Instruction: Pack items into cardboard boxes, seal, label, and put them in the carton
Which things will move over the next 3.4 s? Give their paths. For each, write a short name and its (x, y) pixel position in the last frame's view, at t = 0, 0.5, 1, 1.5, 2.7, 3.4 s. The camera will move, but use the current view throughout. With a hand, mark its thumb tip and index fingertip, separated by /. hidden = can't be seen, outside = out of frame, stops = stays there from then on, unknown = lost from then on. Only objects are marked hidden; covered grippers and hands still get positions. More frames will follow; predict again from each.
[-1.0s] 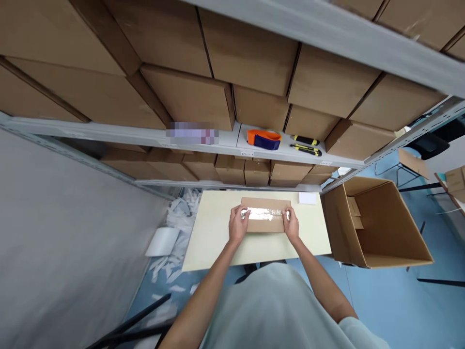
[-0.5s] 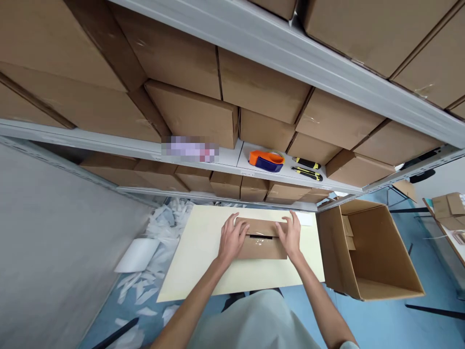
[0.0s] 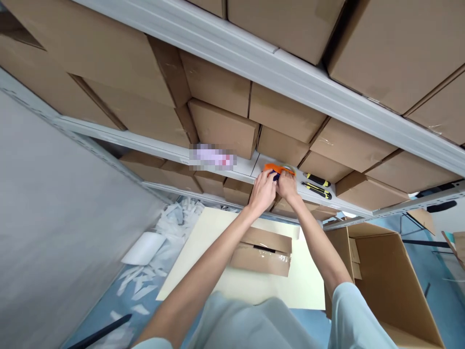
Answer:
orange and blue tape dispenser: (278, 174) (277, 182) (269, 262) (279, 294) outside (271, 325)
left hand: (273, 182)/(277, 174) (267, 218)/(270, 207) (251, 289)/(254, 281) (242, 346)/(249, 321) outside (235, 341)/(244, 331)
right hand: (279, 180)/(281, 174) (277, 194)/(279, 186) (258, 284)/(261, 269) (257, 342)/(254, 313) outside (270, 348)/outside

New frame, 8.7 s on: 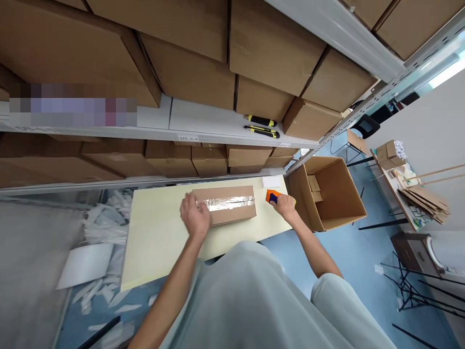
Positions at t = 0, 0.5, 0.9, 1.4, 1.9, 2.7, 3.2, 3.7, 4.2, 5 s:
small brown cardboard box: (224, 206) (222, 208) (222, 208) (222, 208) (222, 208) (228, 205) (237, 202) (237, 213) (236, 212) (237, 208)
orange and blue tape dispenser: (276, 198) (230, 143) (203, 116) (210, 119) stops
left hand: (204, 201)/(198, 192) (227, 163)/(228, 145) (209, 143)/(207, 123) (203, 175)/(193, 161) (234, 210)/(231, 198) (205, 210)/(192, 196) (216, 224)/(210, 216) (213, 237)/(213, 230) (214, 236)/(211, 232) (264, 192)/(262, 184)
right hand: (271, 202)/(277, 201) (233, 154)/(237, 148) (210, 123)/(211, 120) (234, 142)/(236, 131) (244, 204)/(247, 193) (253, 197)/(253, 192) (262, 210)/(263, 205) (265, 221)/(264, 220) (265, 222)/(264, 221) (279, 188)/(276, 185)

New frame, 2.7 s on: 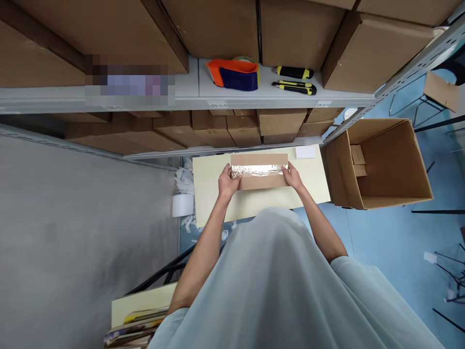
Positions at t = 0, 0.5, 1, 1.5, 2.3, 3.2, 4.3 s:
small brown cardboard box: (259, 172) (267, 170) (268, 179) (267, 179) (264, 177) stops
left hand: (239, 175)/(228, 162) (249, 188)/(244, 180) (248, 198)/(248, 193) (249, 198)/(247, 194) (294, 160)/(292, 152) (304, 168)/(304, 160) (308, 146)/(308, 146)
right hand: (283, 165)/(282, 160) (291, 180)/(293, 174) (295, 190)/(293, 189) (294, 191)/(294, 189) (311, 157)/(309, 154) (314, 155)/(310, 156) (313, 147)/(308, 147)

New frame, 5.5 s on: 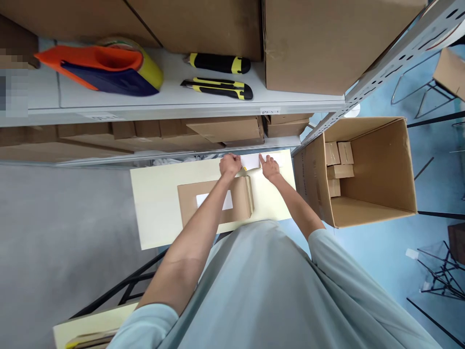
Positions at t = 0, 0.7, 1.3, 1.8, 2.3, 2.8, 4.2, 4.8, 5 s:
white label with yellow corner: (249, 162) (241, 184) (209, 216) (126, 219) (82, 230) (93, 238) (124, 217) (109, 226) (115, 218)
label backing paper: hidden hidden hidden hidden hidden hidden hidden (82, 235) (37, 234)
left hand: (239, 158)/(239, 160) (224, 181)/(224, 186) (152, 222)/(186, 219) (71, 278)/(107, 262) (7, 288)/(51, 274) (68, 250)/(81, 251) (88, 228)/(106, 236) (53, 241)/(64, 239) (21, 245)/(30, 242)
right hand: (267, 166)/(261, 154) (262, 164)/(262, 159) (196, 224)/(216, 225) (93, 235)/(136, 232) (46, 241)/(98, 236) (75, 243)/(97, 237) (125, 224)/(144, 228) (96, 233)/(117, 231) (93, 241)/(125, 236)

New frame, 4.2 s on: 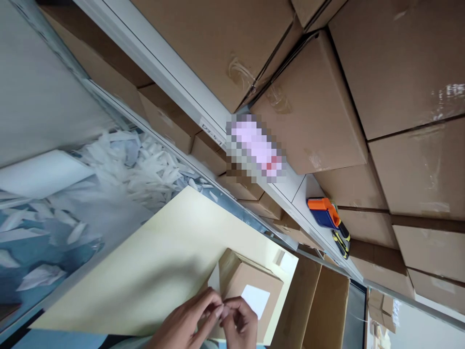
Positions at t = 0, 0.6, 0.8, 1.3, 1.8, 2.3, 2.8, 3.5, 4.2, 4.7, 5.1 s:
white label with yellow corner: (215, 291) (244, 318) (261, 314) outside outside outside outside outside outside outside (261, 308)
label backing paper: hidden (192, 309) (89, 251) (85, 147) hidden hidden hidden hidden hidden hidden hidden
left hand: (224, 310)/(214, 326) (154, 301)/(154, 300) (52, 261)/(55, 258) (89, 193)/(71, 162) outside outside outside outside outside outside (270, 334)/(258, 337)
right hand: (224, 309)/(218, 318) (271, 341)/(267, 339) outside outside outside outside outside outside outside outside (274, 300)/(270, 301)

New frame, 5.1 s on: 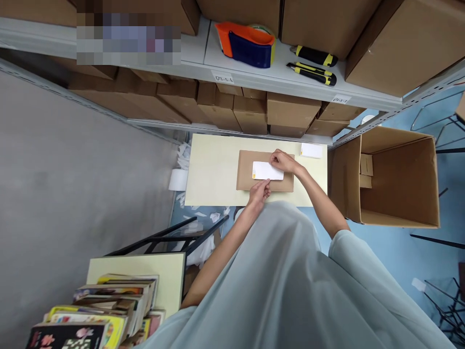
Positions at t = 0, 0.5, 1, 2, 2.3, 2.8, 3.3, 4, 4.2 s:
left hand: (272, 177)/(267, 183) (270, 177)/(265, 181) (269, 177)/(266, 180) (263, 174)/(262, 162) (262, 176)/(262, 161) (263, 176)/(261, 161) (257, 175)/(261, 163) (259, 181)/(261, 166) (259, 184)/(262, 167)
right hand: (273, 162)/(271, 165) (271, 161)/(269, 164) (270, 161)/(268, 163) (267, 177)/(267, 164) (278, 174)/(278, 161) (268, 176)/(271, 162) (267, 176)/(264, 163) (266, 179)/(264, 168) (266, 181)/(265, 169)

